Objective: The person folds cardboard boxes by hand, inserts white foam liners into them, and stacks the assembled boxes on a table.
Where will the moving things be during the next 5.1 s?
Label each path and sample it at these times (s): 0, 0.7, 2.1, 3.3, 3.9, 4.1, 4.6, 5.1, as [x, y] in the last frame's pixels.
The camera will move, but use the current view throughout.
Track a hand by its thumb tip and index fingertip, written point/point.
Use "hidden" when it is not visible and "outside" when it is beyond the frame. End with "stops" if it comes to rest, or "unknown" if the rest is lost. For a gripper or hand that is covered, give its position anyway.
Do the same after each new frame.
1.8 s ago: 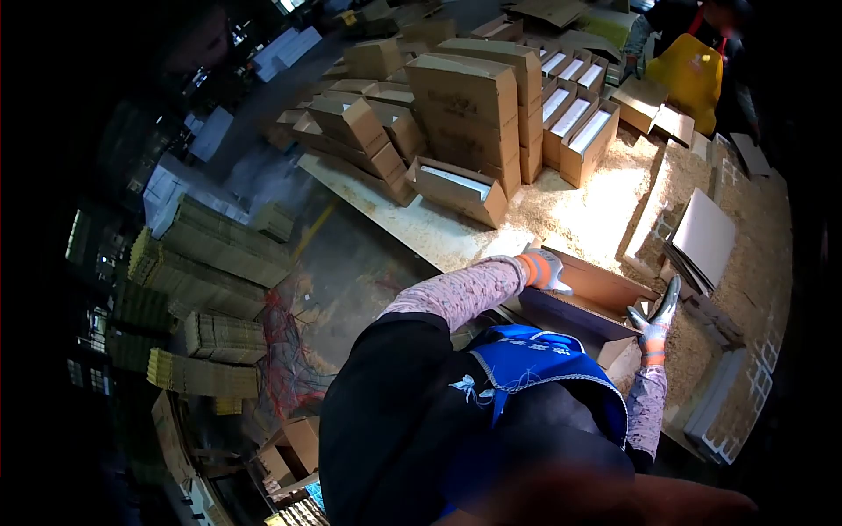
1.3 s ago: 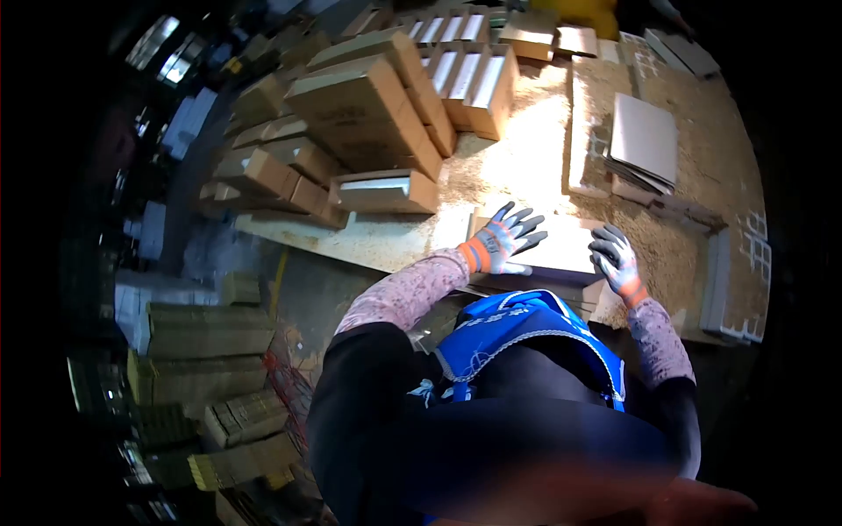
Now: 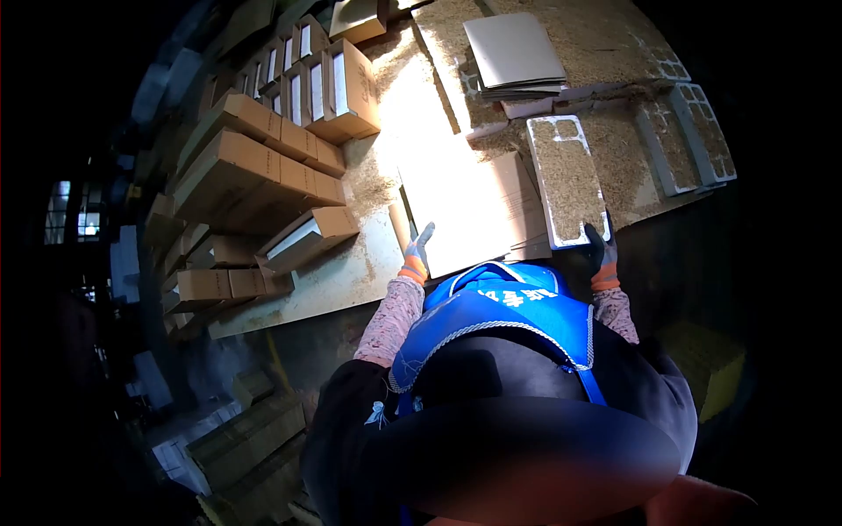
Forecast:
printed brown cardboard box: [447, 210] [460, 206] [463, 203] [447, 197] [445, 205] [448, 199] stops
white foam tray filled with husks: [568, 180] [511, 177] [501, 183] hidden [433, 198] [446, 194] [459, 195] [460, 192]
gray cardboard sheet: [513, 50] [513, 50] [537, 33] [471, 159] [445, 202] [452, 199] [476, 195] [468, 197]
left hand: [430, 228]/[435, 225] [430, 227]/[435, 220] [443, 224]/[425, 220] [448, 237]/[447, 224] [445, 210]/[439, 205] [453, 202]/[443, 198] [468, 203]/[455, 197] [472, 196]/[455, 192]
right hand: [590, 227]/[598, 208] [543, 221]/[544, 197] [565, 47]/[572, 45] [492, 191]/[493, 169] [461, 195]/[469, 188] [468, 177]/[463, 170] [494, 171]/[490, 159] [495, 188]/[503, 170]

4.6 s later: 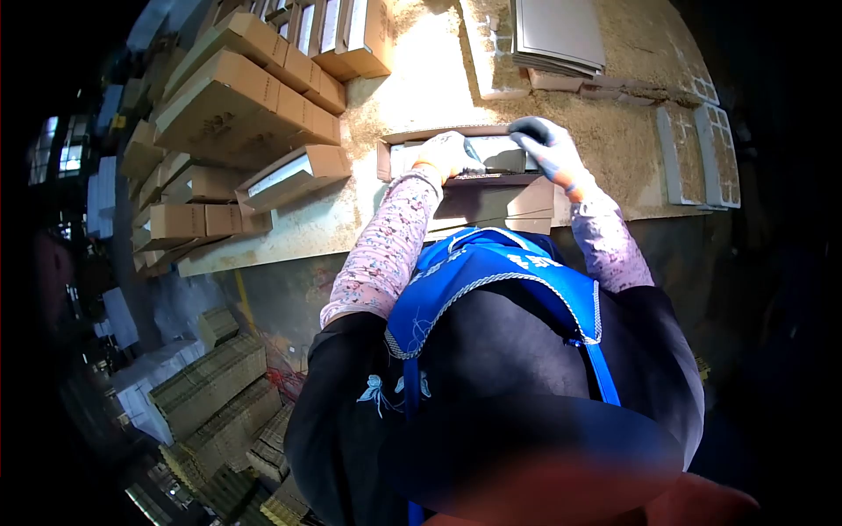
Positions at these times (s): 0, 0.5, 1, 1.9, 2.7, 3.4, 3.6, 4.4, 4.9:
printed brown cardboard box: [467, 159] [463, 161] [459, 162] [462, 160] [424, 178] [329, 140] [290, 144] [291, 153] [282, 156]
white foam tray filled with husks: [476, 155] [473, 153] [454, 155] [459, 146] [418, 162] [326, 122] [281, 130] [282, 132] [268, 139]
gray cardboard sheet: [492, 158] [479, 158] [460, 161] [463, 155] [421, 170] [336, 136] [291, 141] [287, 138] [272, 145]
left hand: [481, 165]/[466, 155] [486, 158]/[467, 150] [498, 158]/[477, 150] [385, 123]/[375, 117] [364, 159]/[373, 147] [278, 207]/[267, 191] [281, 207]/[270, 191] [258, 214]/[238, 212] [269, 202]/[241, 203]
right hand: [520, 138]/[518, 125] [510, 155]/[519, 138] [508, 156]/[520, 138] [527, 141]/[520, 136] [520, 176]/[489, 174] [393, 128]/[380, 121] [342, 121]/[328, 122] [334, 126]/[324, 131] [312, 132]/[317, 122]

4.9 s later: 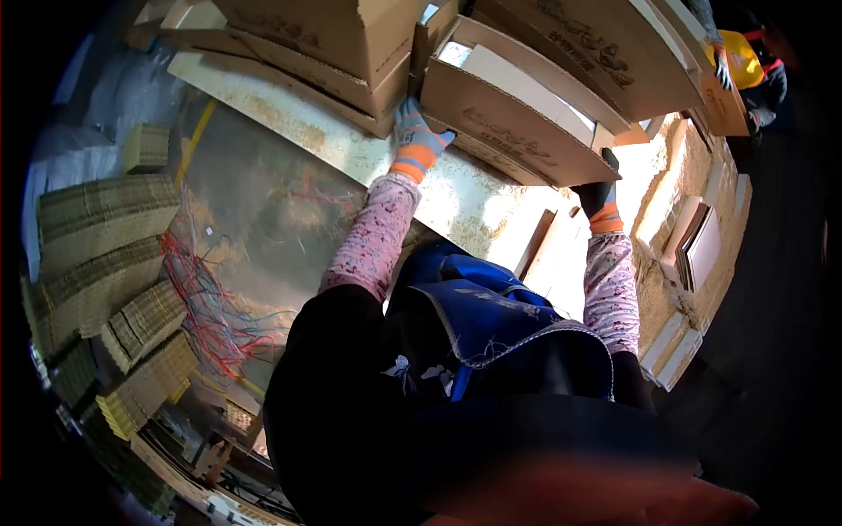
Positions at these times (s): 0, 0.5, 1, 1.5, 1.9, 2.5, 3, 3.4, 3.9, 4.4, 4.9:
printed brown cardboard box: [516, 112] [505, 107] [499, 88] stops
white foam tray filled with husks: [526, 83] [521, 83] [512, 68] hidden hidden hidden hidden hidden hidden hidden hidden
gray cardboard sheet: [526, 95] [517, 92] [499, 74] hidden hidden hidden hidden hidden hidden hidden hidden
printed brown cardboard box: [566, 270] [566, 270] [562, 261] [576, 261] [595, 259] [601, 272] [592, 267] [591, 238] [571, 240] [577, 242] [547, 235]
white foam tray filled with husks: [664, 342] [664, 342] [664, 342] [664, 342] [664, 342] [664, 342] [664, 342] [651, 352] [640, 352] [621, 301] [600, 276]
left hand: [450, 130]/[411, 88] [440, 105]/[416, 85] [501, 198]/[487, 181] [580, 305]/[562, 274] [615, 287]/[594, 279] [625, 310]/[641, 296] [616, 324]/[641, 303] [634, 294]/[634, 263] [610, 277]/[600, 268] [620, 281]/[612, 265] [575, 261]/[564, 241]
right hand: [594, 163]/[591, 149] [598, 153]/[576, 140] [608, 282]/[608, 275] [629, 338]/[634, 330] [662, 331]/[665, 322] [656, 341]/[659, 330] [666, 351]/[669, 354] [628, 366]/[634, 368] [636, 370]/[635, 363] [621, 326]/[631, 309] [696, 283]/[701, 288]

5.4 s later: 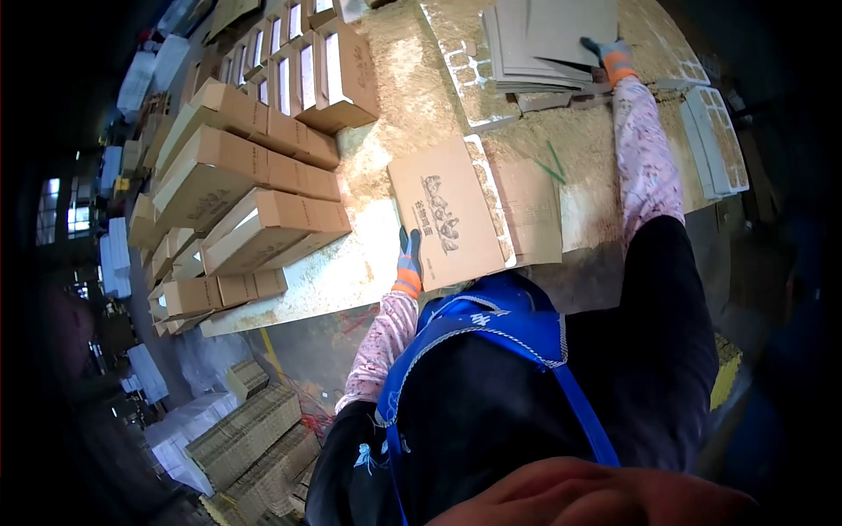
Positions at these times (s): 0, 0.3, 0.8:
white foam tray filled with husks: [489, 200] [503, 237] hidden
gray cardboard sheet: [571, 26] [523, 163] [493, 184]
right hand: [581, 46]/[596, 46] [548, 188]/[565, 158] [503, 217]/[506, 193]

